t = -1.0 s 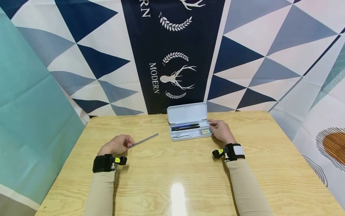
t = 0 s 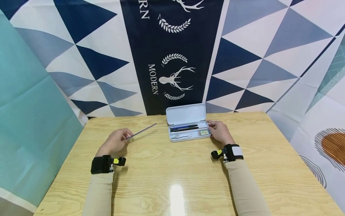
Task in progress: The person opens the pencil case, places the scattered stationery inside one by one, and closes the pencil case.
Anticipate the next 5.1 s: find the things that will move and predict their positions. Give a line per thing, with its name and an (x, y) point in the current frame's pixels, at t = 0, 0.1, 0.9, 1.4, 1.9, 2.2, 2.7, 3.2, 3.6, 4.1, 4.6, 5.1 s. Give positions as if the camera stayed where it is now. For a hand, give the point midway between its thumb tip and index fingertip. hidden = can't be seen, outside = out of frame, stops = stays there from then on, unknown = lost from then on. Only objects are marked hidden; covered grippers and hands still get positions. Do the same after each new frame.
thin silver-gray pencil: (139, 132) (139, 132) (139, 128) (143, 127) (150, 125) (154, 125) (163, 125) (170, 124) (178, 126) (184, 126) (188, 126) (190, 126)
left hand: (135, 139) (135, 139) (134, 135) (138, 133) (144, 130) (147, 130) (155, 129) (162, 127) (167, 128) (174, 128) (179, 128) (183, 128)

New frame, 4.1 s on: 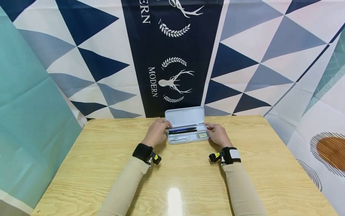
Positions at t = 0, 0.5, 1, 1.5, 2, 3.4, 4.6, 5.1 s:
thin silver-gray pencil: (183, 128) (186, 128) (189, 128) (190, 131) (190, 132) (187, 133) stops
left hand: (173, 130) (178, 130) (182, 130) (184, 133) (183, 134) (174, 133) (176, 137) (177, 137)

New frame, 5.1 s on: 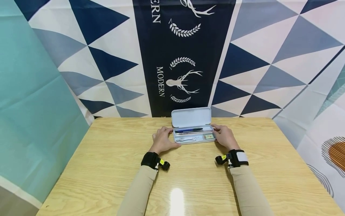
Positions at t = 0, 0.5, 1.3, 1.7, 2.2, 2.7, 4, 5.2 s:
light blue hinged pencil case: (194, 127) (194, 127) (192, 128) (192, 128) (193, 129) (193, 134) stops
right hand: (218, 128) (220, 116) (196, 109) (193, 112) (194, 112) (201, 125) (199, 136) (198, 138)

